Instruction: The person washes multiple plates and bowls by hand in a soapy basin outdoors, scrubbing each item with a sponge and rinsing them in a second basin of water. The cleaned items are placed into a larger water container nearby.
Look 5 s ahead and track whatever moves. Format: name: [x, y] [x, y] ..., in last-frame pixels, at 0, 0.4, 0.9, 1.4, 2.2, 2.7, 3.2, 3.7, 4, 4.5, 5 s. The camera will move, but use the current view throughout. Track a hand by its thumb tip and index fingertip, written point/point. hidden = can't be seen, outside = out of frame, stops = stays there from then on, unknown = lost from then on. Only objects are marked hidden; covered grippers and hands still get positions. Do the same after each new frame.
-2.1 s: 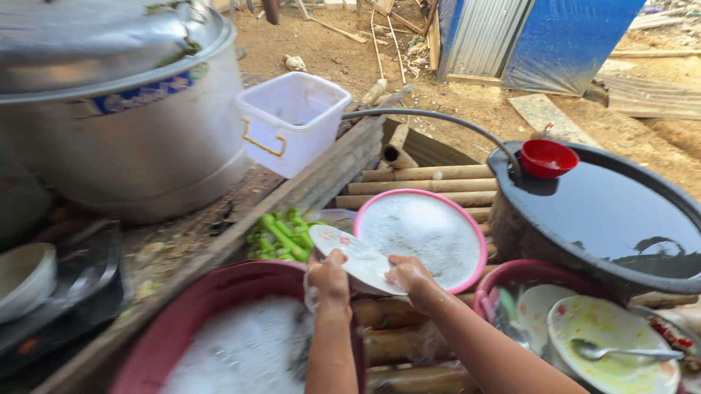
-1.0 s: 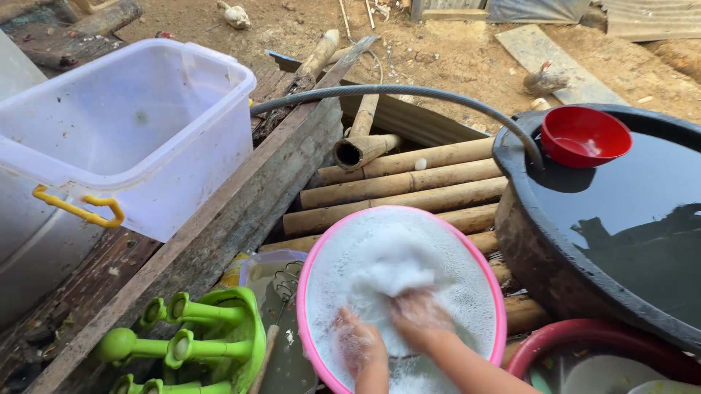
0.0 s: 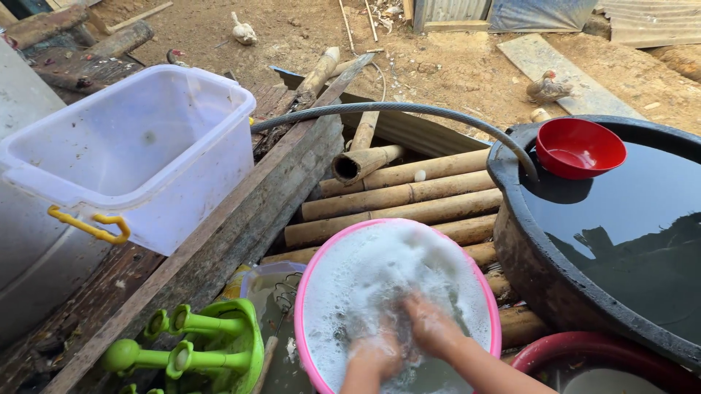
white plate with red flower print: [386, 325] [386, 323] [385, 321] [390, 316] [385, 258] [546, 219] [599, 253] stops
cream plate with brown rim: hidden hidden hidden hidden [438, 337] [420, 329] [407, 324] [397, 319] [375, 336] [383, 322] [412, 331]
left hand: [392, 339]/[382, 315] [386, 316]/[363, 298] [358, 336]/[344, 334] [371, 329]/[353, 316] [426, 252]/[375, 235] [611, 216]/[568, 197] [598, 243]/[595, 240] [388, 321]/[366, 295] [351, 331]/[322, 323] [357, 325]/[339, 323] [365, 331]/[355, 333]
right hand: [412, 320]/[401, 300] [416, 329]/[404, 299] [383, 330]/[383, 304] [405, 338]/[405, 310] [420, 301]/[414, 292] [604, 258]/[590, 237] [580, 256]/[580, 252] [417, 325]/[403, 313] [403, 343]/[401, 333] [386, 331]/[382, 314] [379, 341]/[375, 306]

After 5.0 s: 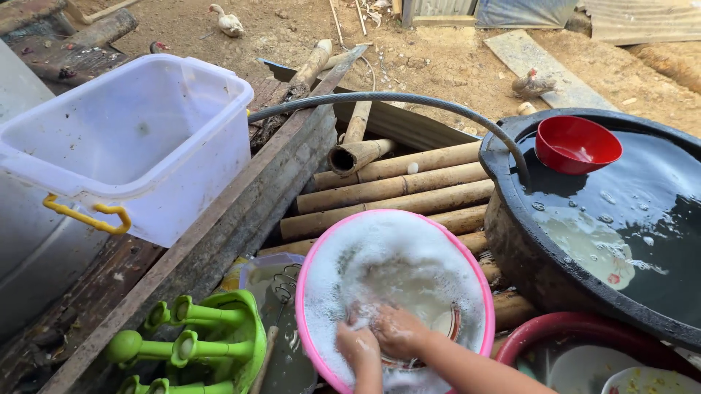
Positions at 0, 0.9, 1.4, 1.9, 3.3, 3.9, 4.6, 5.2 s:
cream plate with brown rim: [405, 317] [410, 196] [574, 208] [590, 239] stops
plain white shallow bowl: hidden hidden hidden hidden [392, 308] [392, 303] [424, 217] [567, 231]
left hand: [360, 318]/[350, 320] [440, 201]/[409, 183] [606, 192]/[572, 173] [609, 260]/[594, 248] [357, 318]/[342, 313] [362, 321]/[338, 306] [486, 193]/[456, 170] [564, 221]/[547, 222]
right hand: [374, 327]/[370, 294] [412, 250]/[407, 256] [593, 238]/[592, 247] [605, 258]/[627, 244] [376, 324]/[371, 300] [401, 330]/[400, 302] [429, 271]/[424, 269] [581, 259]/[586, 262]

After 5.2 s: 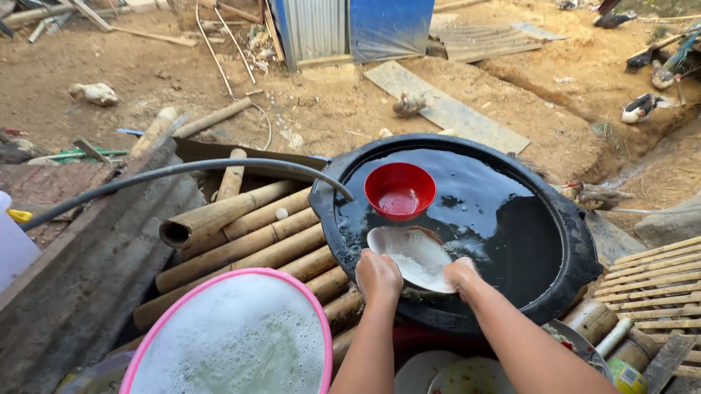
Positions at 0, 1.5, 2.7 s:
white plate: hidden [270, 378] [389, 235]
left hand: [385, 257]/[376, 259] outside [386, 221]/[363, 210]
right hand: [443, 277]/[449, 279] [264, 388]/[271, 361] [407, 268]/[405, 271]

